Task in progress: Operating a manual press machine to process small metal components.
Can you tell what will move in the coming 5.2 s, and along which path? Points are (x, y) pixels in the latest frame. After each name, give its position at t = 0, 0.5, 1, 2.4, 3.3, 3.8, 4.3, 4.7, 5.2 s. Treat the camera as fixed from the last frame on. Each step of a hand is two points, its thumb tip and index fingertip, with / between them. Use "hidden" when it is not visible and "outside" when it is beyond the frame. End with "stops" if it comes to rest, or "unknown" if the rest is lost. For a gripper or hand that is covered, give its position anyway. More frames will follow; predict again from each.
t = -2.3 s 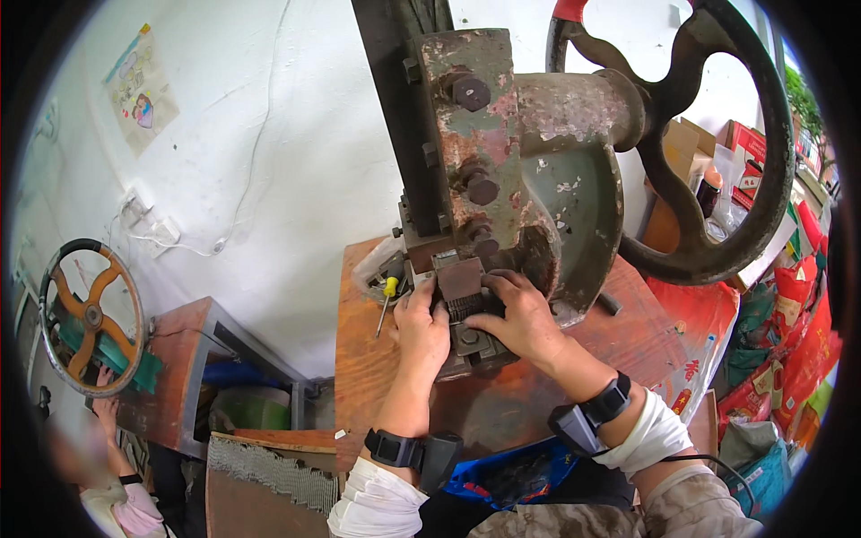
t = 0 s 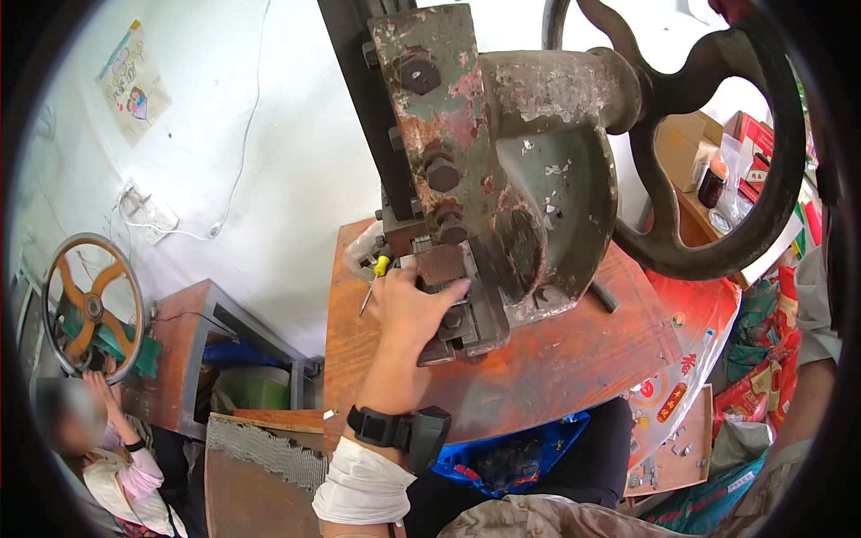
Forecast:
stack of small metal strips: (441, 286) (440, 288) (409, 389) hidden hidden hidden hidden hidden hidden
stack of small metal strips: hidden hidden hidden hidden (224, 430) (220, 448) (222, 457) (216, 470) (461, 404)
left hand: (461, 288)/(429, 266) (453, 281)/(428, 273) (412, 403)/(387, 379) (449, 476)/(436, 467) (225, 429)/(216, 427) (223, 445)/(213, 438) (225, 467)/(217, 460) (222, 471)/(212, 468) (452, 424)/(443, 390)

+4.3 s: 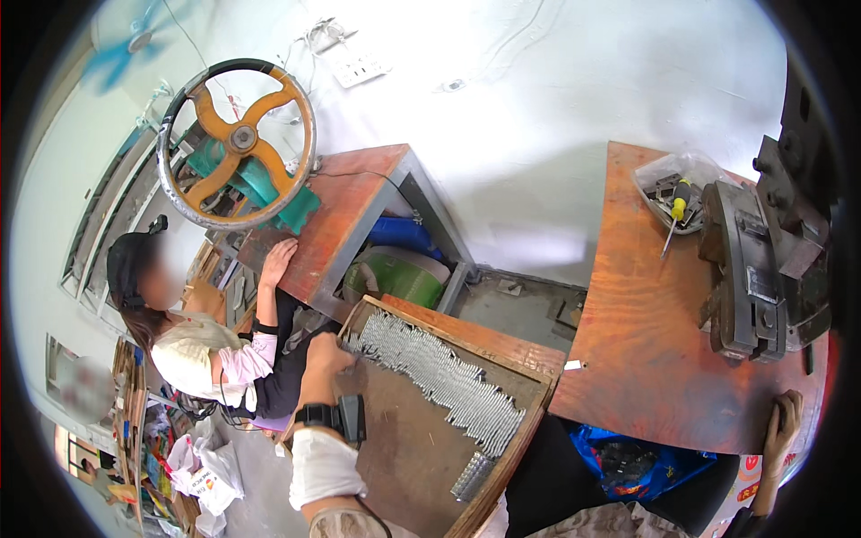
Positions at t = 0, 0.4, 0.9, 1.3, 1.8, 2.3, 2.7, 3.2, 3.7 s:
stack of small metal strips: (348, 346) (335, 360) (694, 404) (702, 399) (698, 400) (676, 397) (727, 262) (725, 273) (742, 276)
left hand: (347, 359)/(339, 347) (344, 365)/(331, 356) (677, 423)/(690, 382) (682, 423)/(706, 372) (682, 422)/(705, 367) (664, 414)/(668, 377) (732, 286)/(709, 255) (717, 251)/(717, 243) (715, 261)/(728, 232)
right hand: (780, 412)/(782, 404) (775, 413)/(777, 405) (736, 429)/(751, 404) (695, 429)/(733, 363) (694, 419)/(711, 371) (705, 416)/(721, 374) (704, 419)/(717, 389) (707, 419)/(719, 392) (747, 293)/(771, 270)

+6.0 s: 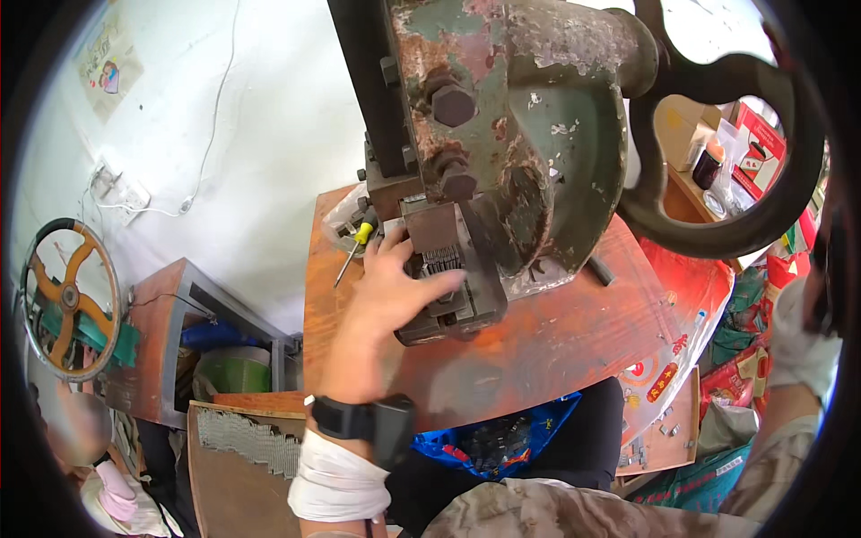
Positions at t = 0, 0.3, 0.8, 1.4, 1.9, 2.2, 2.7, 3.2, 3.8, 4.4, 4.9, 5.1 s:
stack of small metal strips: (441, 261) (404, 245) (366, 363) (413, 374) (373, 408) (418, 439) hidden hidden hidden hidden hidden hidden
stack of small metal strips: hidden hidden hidden hidden hidden hidden hidden (208, 425) (210, 427) (201, 425) (424, 385) (456, 375)
left hand: (453, 281)/(434, 246) (429, 253)/(411, 238) (375, 377)/(355, 350) (434, 383)/(391, 362) (330, 382)/(382, 389) (374, 411)/(432, 422) (301, 444)/(297, 439) (211, 427)/(199, 428) (213, 430)/(206, 425) (206, 436)/(196, 431) (408, 409)/(400, 373) (446, 400)/(438, 357)

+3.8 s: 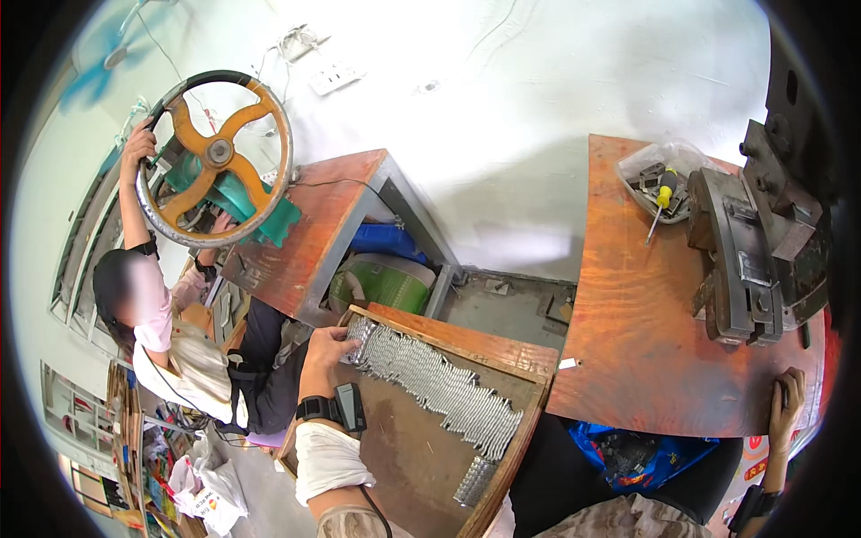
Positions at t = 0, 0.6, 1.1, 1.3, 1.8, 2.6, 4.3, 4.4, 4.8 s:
stack of small metal strips: (357, 339) (345, 333) (673, 383) (700, 383) (688, 383) (653, 371) (738, 259) (739, 259) (743, 264)
left hand: (360, 344)/(351, 334) (348, 347)/(335, 337) (652, 404)/(657, 363) (679, 405)/(693, 358) (677, 405)/(692, 356) (663, 385)/(647, 350) (713, 249)/(717, 224) (714, 250)/(719, 224) (718, 252)/(721, 216)
right hand: (781, 389)/(782, 382) (777, 390)/(780, 383) (746, 405)/(758, 385) (704, 410)/(725, 353) (672, 418)/(707, 346) (711, 410)/(725, 374) (742, 274)/(766, 233) (745, 275)/(768, 234) (745, 286)/(766, 241)

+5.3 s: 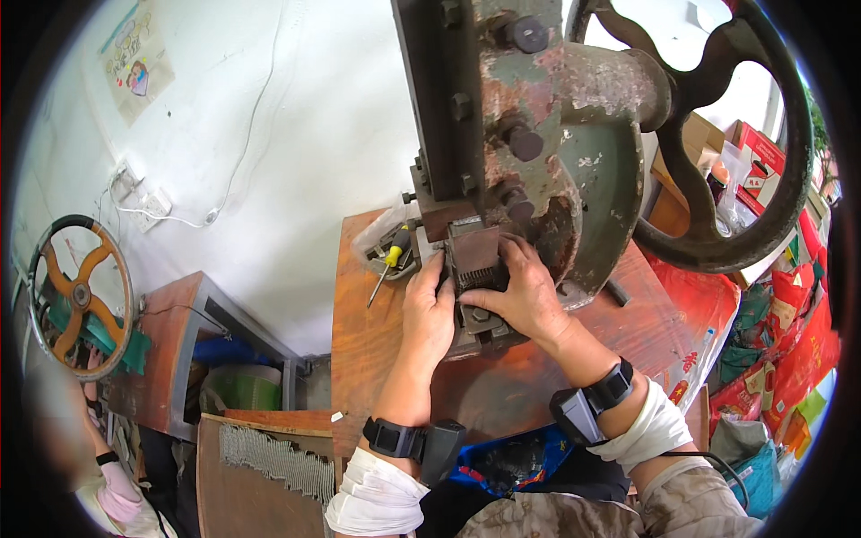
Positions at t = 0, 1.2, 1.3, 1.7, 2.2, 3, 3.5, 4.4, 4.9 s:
stack of small metal strips: (479, 277) (477, 286) (475, 287) (481, 284) (484, 281) (473, 289) (466, 282) (490, 399) (489, 400)
left hand: (451, 281)/(447, 251) (453, 288)/(455, 256) (453, 289)/(453, 256) (461, 286)/(459, 256) (464, 288)/(457, 256) (485, 316)/(473, 258) (473, 279)/(450, 265) (480, 424)/(474, 387) (485, 422)/(470, 386)

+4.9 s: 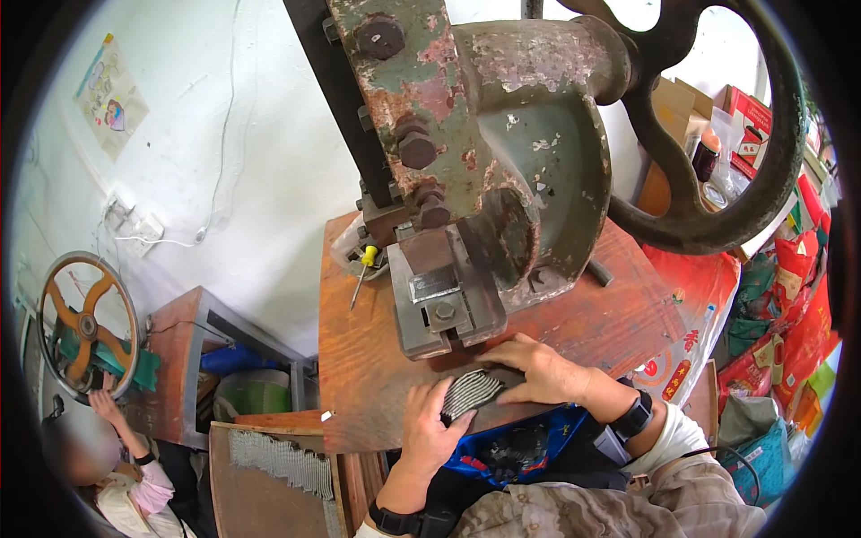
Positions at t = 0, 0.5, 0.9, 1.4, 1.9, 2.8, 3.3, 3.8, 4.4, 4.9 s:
stack of small metal strips: (471, 393) (474, 396) (469, 394) (468, 395) (477, 387) (436, 440) (498, 467) hidden hidden hidden
left hand: (470, 414)/(451, 380) (470, 418)/(446, 376) (468, 417)/(442, 373) (469, 420)/(440, 372) (491, 406)/(455, 366) (372, 426)/(450, 422) (488, 462)/(511, 456) (286, 478)/(273, 473) (246, 447)/(232, 441) (247, 454)/(237, 442)
right hand: (500, 402)/(476, 353) (498, 408)/(490, 370) (492, 409)/(488, 367) (485, 416)/(469, 359) (504, 427)/(499, 345) (516, 401)/(517, 365) (516, 397)/(517, 368) (528, 392)/(525, 367) (543, 380)/(540, 362) (544, 380)/(539, 362)

